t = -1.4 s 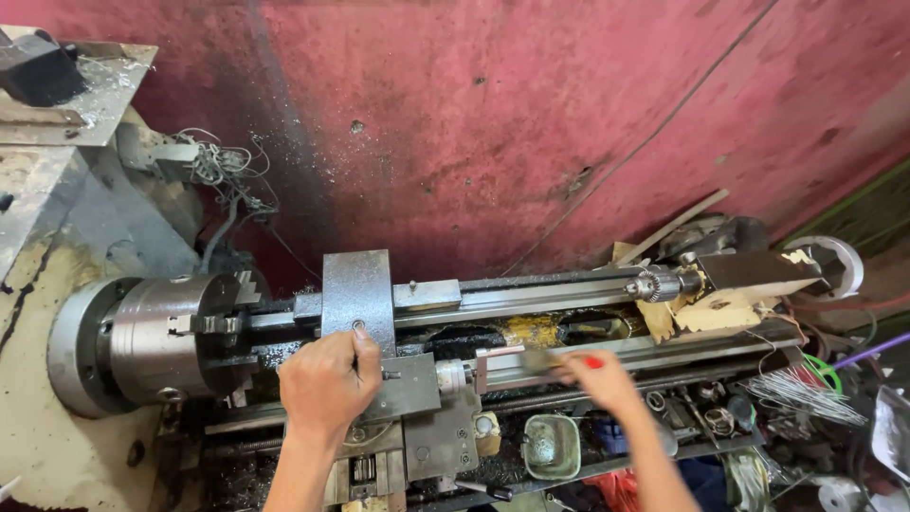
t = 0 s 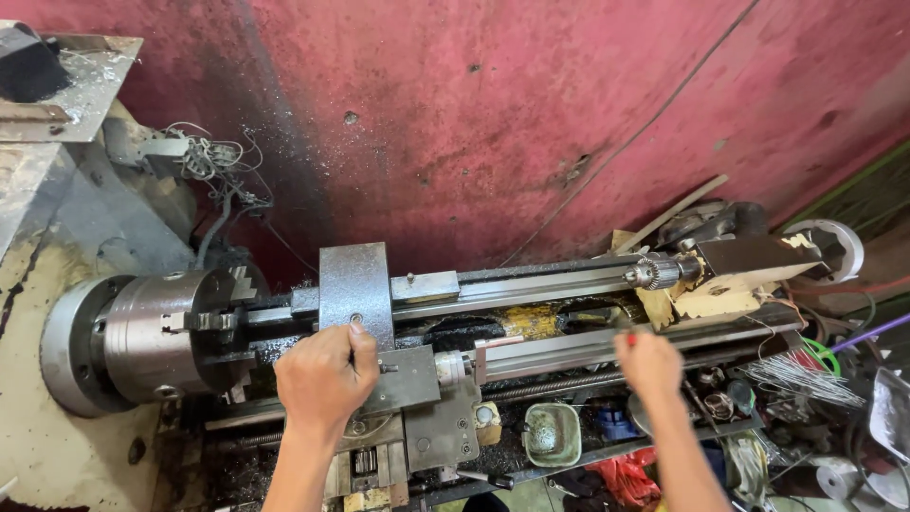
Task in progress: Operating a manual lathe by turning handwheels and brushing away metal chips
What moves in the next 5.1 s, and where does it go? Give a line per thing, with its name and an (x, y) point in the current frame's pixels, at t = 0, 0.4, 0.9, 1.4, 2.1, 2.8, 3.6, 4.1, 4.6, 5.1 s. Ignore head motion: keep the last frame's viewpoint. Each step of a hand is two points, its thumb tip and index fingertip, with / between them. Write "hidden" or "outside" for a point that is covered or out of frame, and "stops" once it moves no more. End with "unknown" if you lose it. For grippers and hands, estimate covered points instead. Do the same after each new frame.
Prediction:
small brush with red-tipped handle: (626, 331) (498, 353) (649, 312) (480, 336) (636, 319) (524, 335) (520, 351) (654, 320) (523, 350) (645, 327)
right hand: (623, 337)/(628, 354) (484, 353)/(484, 369) (647, 316)/(656, 339) (455, 335)/(457, 338) (625, 330)/(643, 343) (514, 340)/(510, 340) (507, 353)/(507, 367) (644, 332)/(658, 342) (513, 355)/(508, 369) (631, 337)/(647, 350)

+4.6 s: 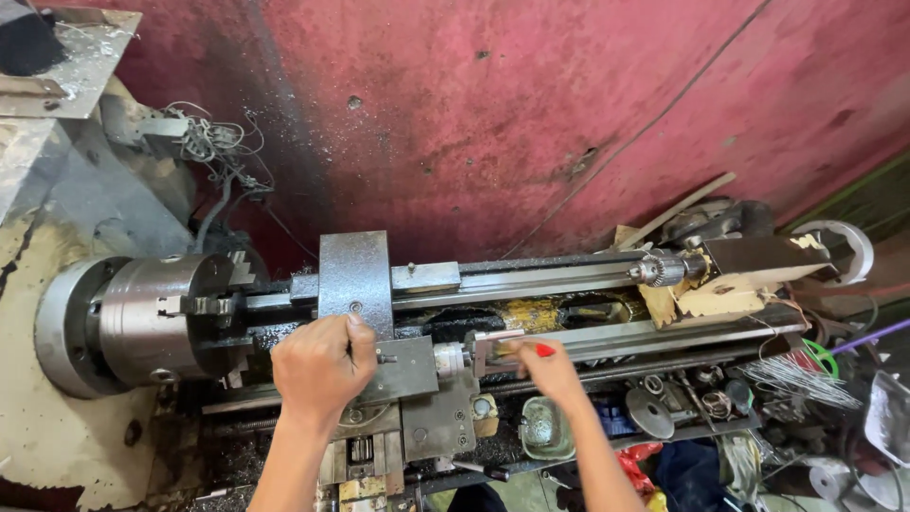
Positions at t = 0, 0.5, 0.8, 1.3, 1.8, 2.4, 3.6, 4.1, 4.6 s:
small brush with red-tipped handle: (523, 347) (646, 327) (524, 348) (601, 325) (477, 335) (568, 334) (411, 304) (413, 316) (396, 295)
right hand: (513, 352)/(507, 366) (632, 337)/(647, 350) (506, 355)/(510, 352) (595, 328)/(597, 328) (461, 335)/(462, 340) (573, 329)/(567, 337) (389, 303)/(389, 313) (397, 307)/(395, 316) (394, 288)/(402, 301)

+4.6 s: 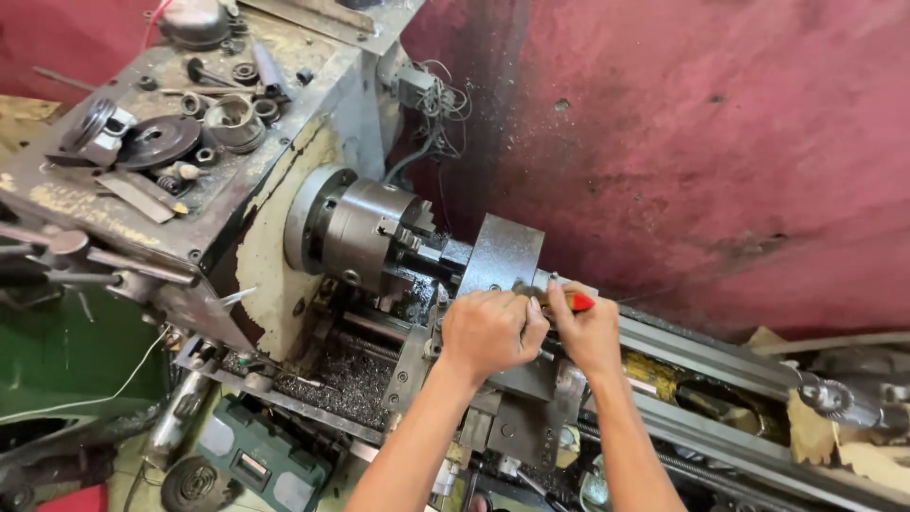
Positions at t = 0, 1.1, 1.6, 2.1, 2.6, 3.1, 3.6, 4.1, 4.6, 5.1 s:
small brush with red-tipped handle: (552, 296) (581, 316) (566, 322) (573, 335) (575, 363) (600, 332) (600, 325) (594, 279) (569, 250) (575, 271)
right hand: (553, 289)/(553, 303) (565, 308)/(561, 323) (552, 314)/(546, 318) (556, 338)/(554, 344) (570, 354)/(563, 361) (597, 336)/(590, 330) (597, 329)/(594, 321) (590, 272)/(587, 274) (557, 240)/(570, 257) (570, 268)/(572, 273)

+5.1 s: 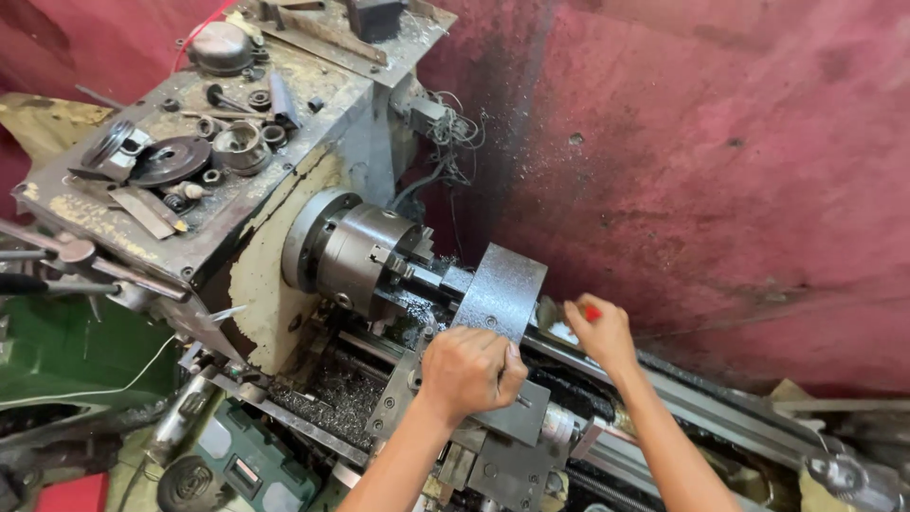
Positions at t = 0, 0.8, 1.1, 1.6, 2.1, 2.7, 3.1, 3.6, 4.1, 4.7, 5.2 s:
small brush with red-tipped handle: (572, 311) (597, 311) (616, 326) (598, 325) (616, 337) (582, 343) (597, 367) (626, 414) (665, 412) (634, 398) (665, 398)
left hand: (513, 352)/(497, 370) (515, 351)/(498, 369) (515, 350)/(500, 367) (516, 351)/(500, 369) (513, 351)/(498, 367) (540, 324)/(533, 321) (665, 407)/(651, 356) (666, 445)/(658, 421) (677, 413)/(707, 393) (678, 421)/(683, 400) (694, 405)/(693, 398)
right hand: (566, 308)/(569, 313) (599, 299)/(601, 308) (615, 323)/(615, 324) (607, 322)/(601, 322) (615, 332)/(614, 330) (589, 343)/(629, 268) (665, 335)/(694, 338) (709, 380)/(727, 334) (699, 407)/(747, 364) (642, 493)/(667, 460) (645, 475)/(660, 440)

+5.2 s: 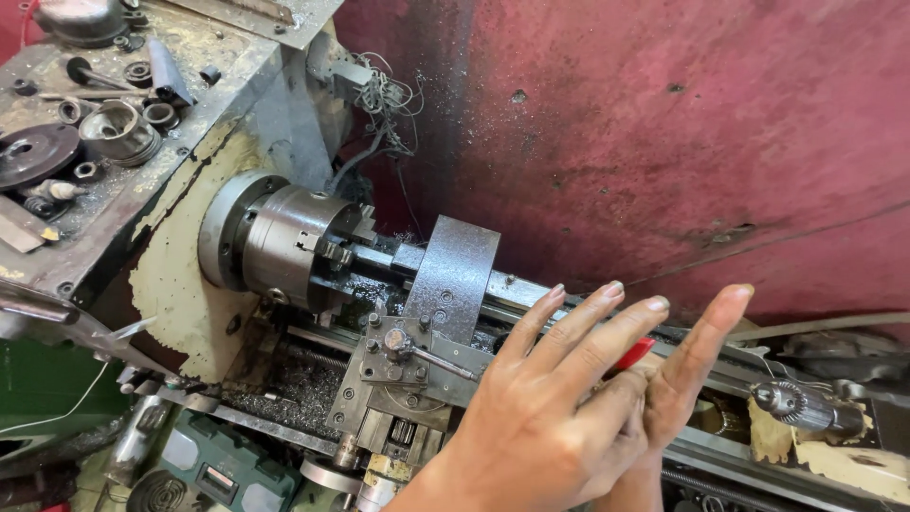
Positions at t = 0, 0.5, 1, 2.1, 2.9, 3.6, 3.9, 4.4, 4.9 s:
small brush with red-tipped handle: (626, 358) (616, 352) (601, 342) (522, 231) (524, 259) (519, 266) (534, 280) (558, 289) (557, 280)
left hand: (646, 384)/(645, 374) (637, 375)/(631, 385) (649, 391)/(646, 379) (481, 291)/(455, 327) (464, 285)/(450, 326) (465, 283)/(449, 324) (463, 287)/(452, 323) stops
right hand: (612, 435)/(623, 401) (629, 348)/(634, 295) (600, 325)/(650, 274) (528, 231)/(528, 229) (529, 242)/(531, 252) (525, 255)/(531, 263) (533, 273)/(540, 278) (555, 282)/(558, 290) (565, 277)/(562, 278)

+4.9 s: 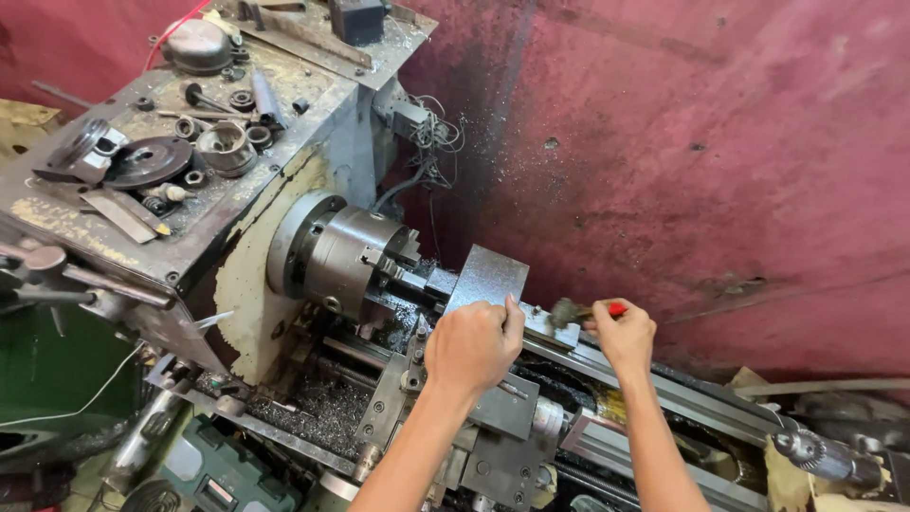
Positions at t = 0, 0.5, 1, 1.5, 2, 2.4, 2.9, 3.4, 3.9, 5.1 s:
small brush with red-tipped handle: (586, 311) (593, 322) (600, 322) (577, 316) (597, 319) (579, 320) (599, 327) (556, 316) (560, 324) (552, 315)
right hand: (595, 309)/(590, 310) (597, 319)/(597, 321) (605, 318)/(604, 324) (592, 308)/(587, 311) (600, 315)/(599, 315) (589, 318)/(584, 318) (607, 320)/(603, 324) (562, 315)/(559, 312) (571, 323)/(568, 323) (558, 316)/(556, 313)

